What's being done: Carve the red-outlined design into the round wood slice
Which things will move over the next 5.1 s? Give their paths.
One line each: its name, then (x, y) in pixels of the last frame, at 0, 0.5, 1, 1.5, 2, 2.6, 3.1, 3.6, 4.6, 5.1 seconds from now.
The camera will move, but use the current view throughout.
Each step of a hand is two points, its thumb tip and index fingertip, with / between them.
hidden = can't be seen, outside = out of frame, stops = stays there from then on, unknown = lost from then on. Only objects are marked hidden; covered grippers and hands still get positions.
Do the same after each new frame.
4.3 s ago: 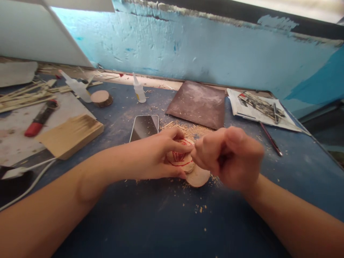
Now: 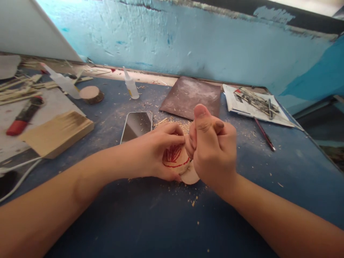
wooden-handled carving tool: (218, 126) (215, 128) (209, 121) (219, 128) (235, 141) hidden hidden (236, 133) hidden hidden
left hand: (185, 178)/(193, 158) (181, 177)/(191, 159) (180, 179)/(192, 155) (180, 180)/(192, 156) (182, 180)/(193, 158) (181, 182)/(196, 153) (182, 178)/(190, 164) (179, 181)/(197, 149) (182, 178)/(194, 164) (182, 179)/(191, 166)
right hand: (194, 109)/(201, 147) (190, 111)/(200, 149) (184, 107)/(196, 142) (219, 99)/(220, 158) (215, 98)/(243, 156) (216, 92)/(226, 140) (191, 101)/(208, 149) (221, 105)/(238, 144) (192, 100)/(207, 146) (198, 92)/(209, 144)

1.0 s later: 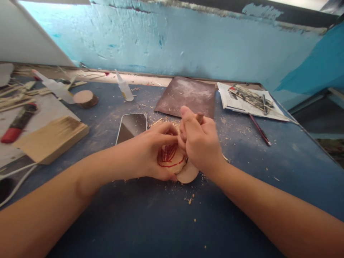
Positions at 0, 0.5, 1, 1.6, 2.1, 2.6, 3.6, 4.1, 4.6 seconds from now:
wooden-handled carving tool: (199, 119) (207, 126) (220, 137) hidden hidden (223, 129) hidden hidden hidden
left hand: (176, 178)/(188, 154) (176, 179)/(187, 155) (178, 180)/(188, 157) (177, 181)/(191, 152) (178, 177)/(185, 163) (175, 180)/(192, 148) (178, 178)/(189, 163) (177, 178)/(186, 164) (177, 177)/(190, 162)
right hand: (173, 107)/(188, 141) (202, 96)/(209, 155) (197, 95)/(230, 152) (201, 90)/(216, 137) (176, 100)/(198, 147) (207, 102)/(227, 140) (176, 99)/(196, 144) (180, 90)/(199, 142) (178, 90)/(196, 138)

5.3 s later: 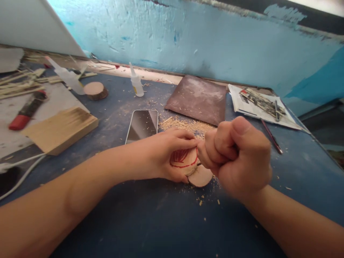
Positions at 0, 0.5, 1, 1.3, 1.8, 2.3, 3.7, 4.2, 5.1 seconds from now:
wooden-handled carving tool: hidden (201, 163) (201, 163) (201, 162) (222, 150) (246, 135) hidden (254, 142) hidden
left hand: (189, 180)/(199, 166) (188, 184)/(200, 156) (188, 181)/(197, 165) (188, 184)/(203, 157) unknown
right hand: (223, 112)/(234, 162) (228, 100)/(237, 140) (201, 107)/(214, 150) (222, 108)/(237, 146) (201, 125)/(216, 168) (234, 107)/(247, 146) (219, 104)/(234, 146) (235, 99)/(257, 155) (205, 94)/(219, 141)

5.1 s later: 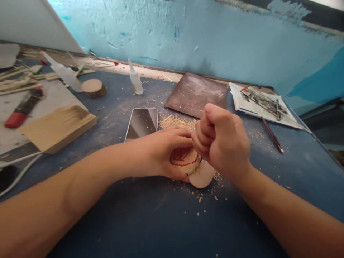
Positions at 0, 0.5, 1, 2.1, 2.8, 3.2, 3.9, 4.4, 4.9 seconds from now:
wooden-handled carving tool: hidden hidden hidden hidden hidden hidden hidden (224, 136) (226, 126)
left hand: (188, 178)/(200, 160) (188, 178)/(199, 160) (187, 180)/(203, 153) (190, 181)/(198, 160) (188, 179)/(198, 160) (188, 176)/(198, 159) (188, 180)/(201, 155) unknown
right hand: (205, 90)/(219, 140) (211, 90)/(223, 144) (215, 87)/(227, 136) (200, 71)/(215, 131) (198, 96)/(210, 142) (197, 96)/(213, 139) (209, 100)/(221, 142) (189, 129)/(202, 161) (237, 76)/(236, 137)

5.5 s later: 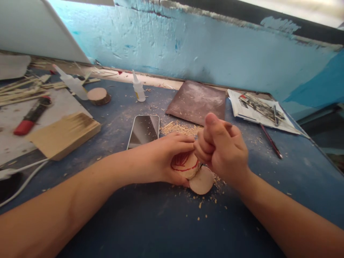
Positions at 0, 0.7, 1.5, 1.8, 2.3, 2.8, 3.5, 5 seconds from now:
wood slice with red design: (185, 163) (185, 163) (196, 143) (192, 138) (191, 139) (187, 144) hidden (184, 155)
wooden-handled carving tool: (226, 126) (216, 129) (226, 154) (229, 162) (233, 153) (241, 138) (250, 140) hidden
left hand: (190, 185)/(203, 162) (190, 184)/(203, 163) (190, 151)/(211, 141) (192, 152)/(214, 134) (206, 139)/(195, 130) (202, 148)/(194, 138) unknown
right hand: (204, 110)/(220, 147) (190, 119)/(206, 149) (207, 118)/(219, 139) (199, 120)/(201, 130) (204, 117)/(200, 125) (253, 94)/(228, 137) (243, 131)/(242, 161) (244, 120)/(248, 178)

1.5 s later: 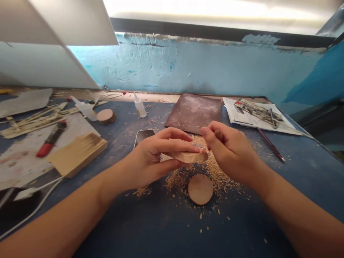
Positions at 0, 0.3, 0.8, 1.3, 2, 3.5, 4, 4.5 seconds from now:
wood slice with red design: (190, 154) (187, 149) (187, 149) (183, 155) hidden (183, 166) (183, 166) hidden
wooden-handled carving tool: (220, 162) (224, 169) (223, 161) (221, 149) (226, 151) hidden hidden (227, 179)
left hand: (186, 161)/(203, 151) (188, 162)/(204, 145) (198, 150)/(190, 141) (197, 158)/(191, 148) unknown
right hand: (199, 129)/(213, 148) (192, 132)/(196, 140) (195, 129)/(194, 136) (225, 111)/(212, 148) (220, 143)/(220, 170) (220, 134)/(233, 184) (226, 141)/(234, 187) (198, 151)/(211, 184)

